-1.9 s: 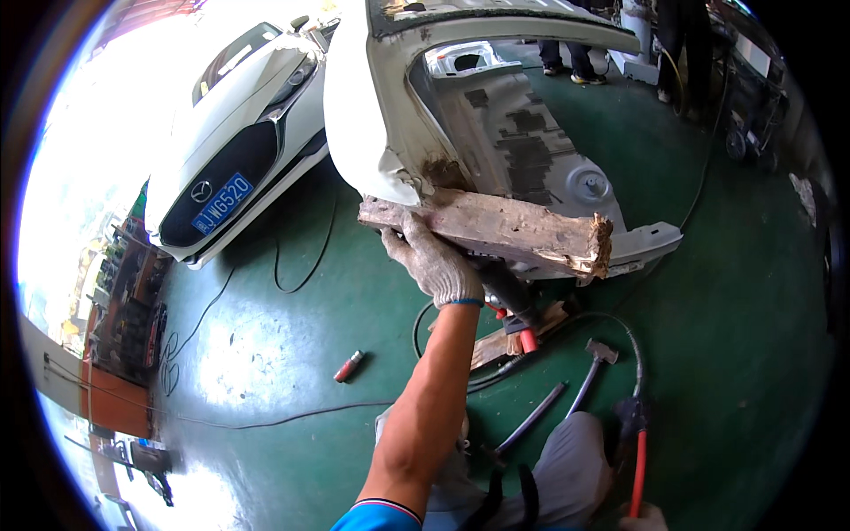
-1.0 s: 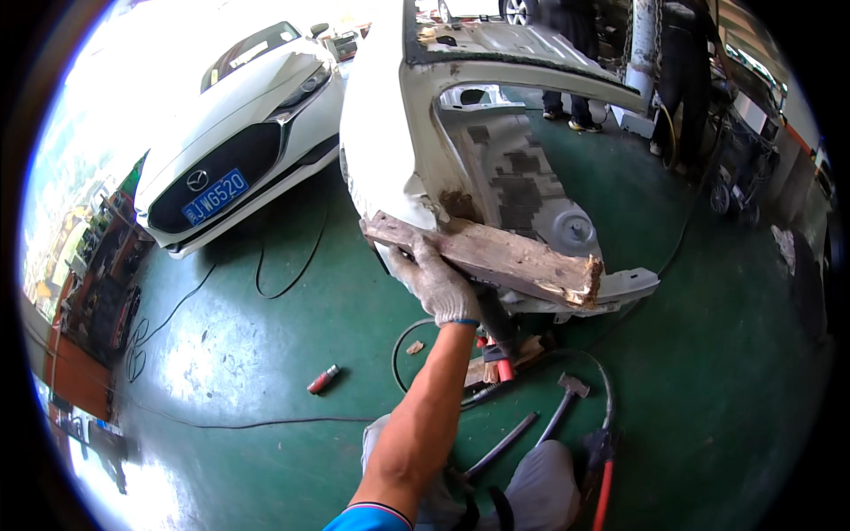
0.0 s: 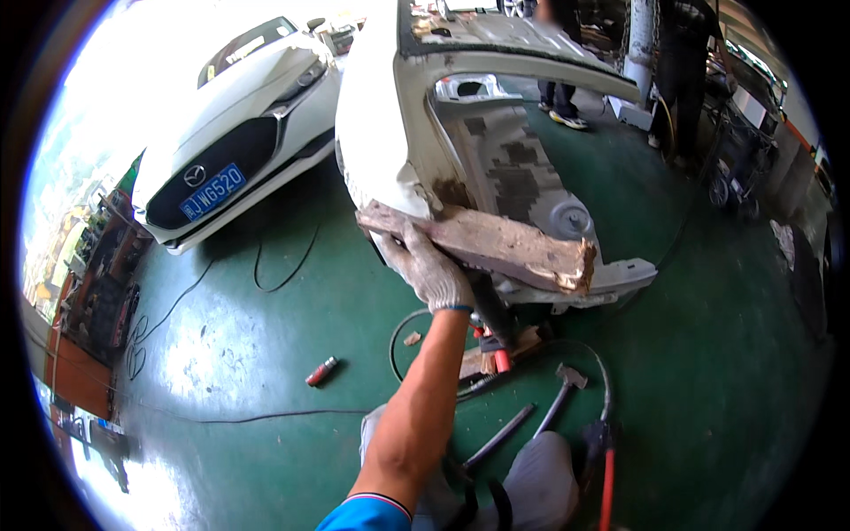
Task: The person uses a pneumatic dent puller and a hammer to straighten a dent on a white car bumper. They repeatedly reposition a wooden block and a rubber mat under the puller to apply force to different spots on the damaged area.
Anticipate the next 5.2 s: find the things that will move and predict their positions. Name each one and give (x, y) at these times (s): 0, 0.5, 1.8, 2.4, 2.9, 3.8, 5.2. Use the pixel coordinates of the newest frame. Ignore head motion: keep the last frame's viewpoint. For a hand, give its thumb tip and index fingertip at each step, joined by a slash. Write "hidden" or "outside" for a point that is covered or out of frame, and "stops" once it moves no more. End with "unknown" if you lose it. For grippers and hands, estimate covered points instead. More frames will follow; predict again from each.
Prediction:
hydraulic hand pump with red handle: (606, 471) (611, 465) (596, 477) (609, 468) (608, 468) (593, 478) (588, 478)
left hand: (402, 224)/(385, 220) (380, 219)/(390, 210) (385, 216)/(392, 207) (395, 222)/(385, 222) (395, 223)/(382, 223) (401, 212)/(398, 208) (398, 210)/(392, 206)
right hand: outside/(594, 526) (612, 530)/(604, 519) outside/(576, 529) (597, 527)/(597, 516) (592, 530)/(591, 517) outside outside/(561, 528)

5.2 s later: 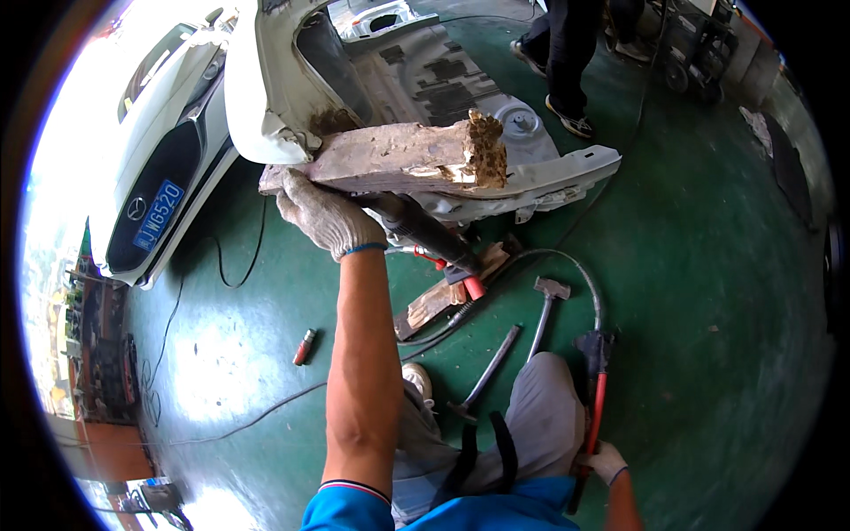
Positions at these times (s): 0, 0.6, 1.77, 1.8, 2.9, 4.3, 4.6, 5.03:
long wooden block with a broken end: (389, 157) (376, 168) (386, 169) (386, 168) (390, 150) (335, 164) (325, 173) (409, 148)
black hydraulic ram: (414, 223) (402, 228) (408, 226) (408, 224) (417, 223) (348, 221) (335, 201) (402, 219)
small wood piece: (387, 281) (387, 281) (387, 281) (387, 281) (387, 281) hidden hidden (482, 313)
left hand: (284, 169)/(288, 166) (277, 182)/(276, 185) (289, 179)/(288, 183) (288, 179)/(288, 183) (286, 162)/(289, 159) (319, 214)/(304, 189) (317, 219)/(297, 196) (294, 171)/(301, 168)
right hand: (578, 462)/(581, 453) (585, 465)/(586, 458) (603, 456)/(600, 446) (605, 455)/(603, 445) (580, 466)/(583, 460) (389, 294)/(389, 287) (381, 303)/(375, 291) (482, 311)/(483, 318)

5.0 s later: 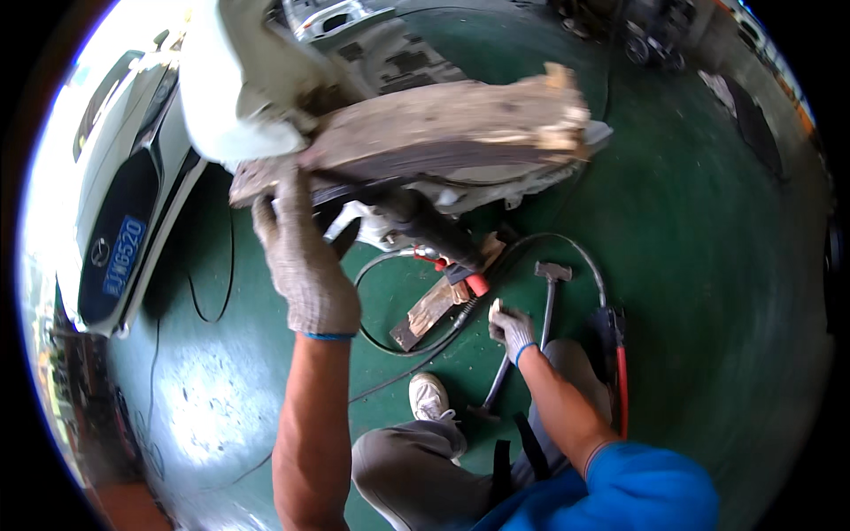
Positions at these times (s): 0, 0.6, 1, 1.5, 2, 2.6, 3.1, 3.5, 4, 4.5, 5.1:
long wooden block with a broken end: (418, 133) (361, 156) (360, 159) (350, 162) (352, 154) (432, 134) (421, 135) (379, 118) (402, 98) (393, 125) (378, 147)
black hydraulic ram: (418, 219) (422, 223) (426, 224) (430, 228) (438, 220) (418, 221) (417, 225) (423, 221) (443, 215) (427, 222) (436, 220)
slim-headed metal hammer: (498, 381) (498, 381) (498, 381) (498, 381) (498, 381) (503, 354) (529, 315) (487, 335) (465, 324) (456, 310) (468, 300)
small wood piece: (495, 309) (460, 289) (458, 289) (457, 292) (460, 293) (460, 293) (460, 293) (460, 293) (460, 293) hidden hidden
left hand: (280, 172)/(281, 173) (268, 176)/(278, 171) (268, 181)/(270, 170) (266, 182)/(262, 169) (284, 172)/(277, 160) (274, 174)/(275, 171) (284, 167)/(278, 174) (281, 163)/(278, 158) (299, 146)/(299, 141) (278, 165)/(283, 159) (286, 172)/(280, 164)
right hand: (488, 307)/(489, 314) (462, 277)/(466, 279) (462, 283)/(462, 285) (471, 284)/(474, 277) (481, 292)/(480, 281) (512, 357)/(511, 355) (530, 334)/(540, 329) (479, 322)/(474, 335) (466, 302)/(454, 315) (465, 284)/(453, 293) (468, 279)/(459, 291)

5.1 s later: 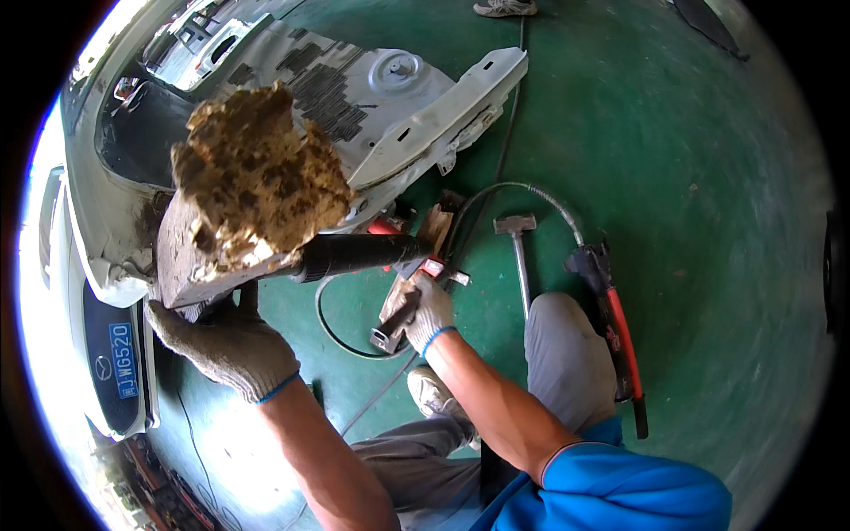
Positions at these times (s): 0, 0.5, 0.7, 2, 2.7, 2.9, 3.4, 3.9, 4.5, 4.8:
long wooden block with a broken end: (232, 212) (212, 225) (211, 214) (248, 196) (248, 207) (247, 213) (249, 213) (250, 231) (242, 213) (236, 233)
black hydraulic ram: (325, 255) (323, 255) (326, 252) (298, 272) (308, 270) (309, 275) (312, 273) (329, 294) (331, 285) (333, 311)
hydraulic hand pump with red handle: (618, 316) (618, 316) (618, 316) (613, 309) (610, 304) (624, 308) (618, 308) (606, 304) (615, 292) (606, 285)
slim-headed metal hammer: (412, 305) (416, 306) (408, 295) (467, 353) stops
left hand: (153, 309)/(163, 276) (149, 312)/(160, 281) (147, 307)/(159, 275) (154, 278)/(158, 284) (173, 274)/(177, 297) (169, 285)/(176, 298) (169, 286)/(178, 297) (159, 298)/(168, 284) (164, 285)/(177, 273) (181, 287)/(197, 295)
right hand: (416, 270)/(411, 287) (427, 278)/(415, 292) (409, 269)/(401, 287) (624, 392)/(625, 389) (630, 403)/(628, 395) (668, 389)/(662, 374) (652, 395)/(647, 382) (620, 390)/(618, 380) (626, 383)/(630, 374) (623, 366)/(626, 364)

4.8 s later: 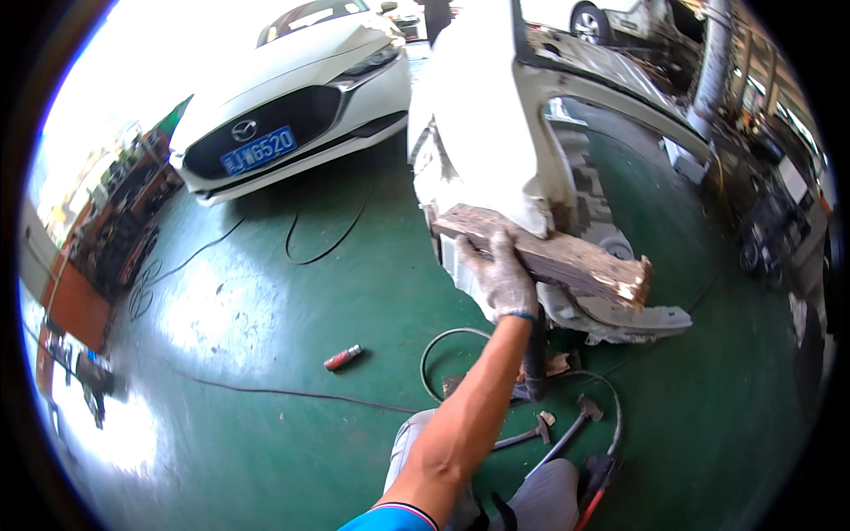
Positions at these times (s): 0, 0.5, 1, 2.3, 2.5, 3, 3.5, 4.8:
long wooden block with a broken end: (545, 255) (550, 254) (540, 262) (473, 306) (435, 320) (441, 326) (381, 318) (363, 348)
black hydraulic ram: (535, 342) (534, 342) (533, 341) (495, 342) (485, 352) (491, 353) (443, 362) (416, 399)
hydraulic hand pump with red handle: (595, 494) (600, 485) (596, 470) (594, 501) stops
red metal tube: (553, 352) (553, 352) (553, 352) (553, 352) (553, 352) (553, 352) (553, 352) (533, 345)
left hand: (495, 230)/(462, 234) (507, 230)/(468, 239) (487, 237)/(454, 239) (489, 285)/(478, 244) (419, 269)/(446, 259) (429, 271)/(435, 265) (374, 279)/(394, 282) (510, 392)/(501, 358)
right hand: outside outside (580, 481)/(593, 472) (505, 406)/(523, 404) (506, 395)/(523, 395) (511, 391)/(529, 395) (477, 411)/(502, 413) (528, 386)/(543, 391)

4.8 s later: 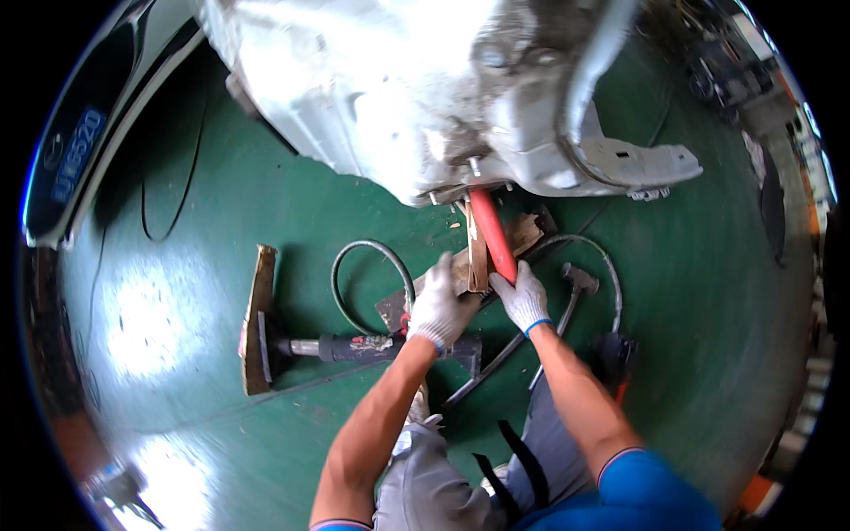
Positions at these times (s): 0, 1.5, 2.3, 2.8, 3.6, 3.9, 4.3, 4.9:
left hand: (474, 298)/(443, 253) (492, 296)/(467, 245) (491, 292)/(471, 246) (488, 297)/(471, 248) (497, 289)/(477, 253) (495, 289)/(477, 256) (491, 288)/(473, 246) (496, 290)/(474, 247)
right hand: (492, 276)/(513, 274) (505, 243)/(514, 237) (488, 248)/(510, 240) (489, 246)/(508, 237) (497, 271)/(516, 268) (497, 271)/(517, 269) (490, 281)/(515, 266) (496, 271)/(516, 265)

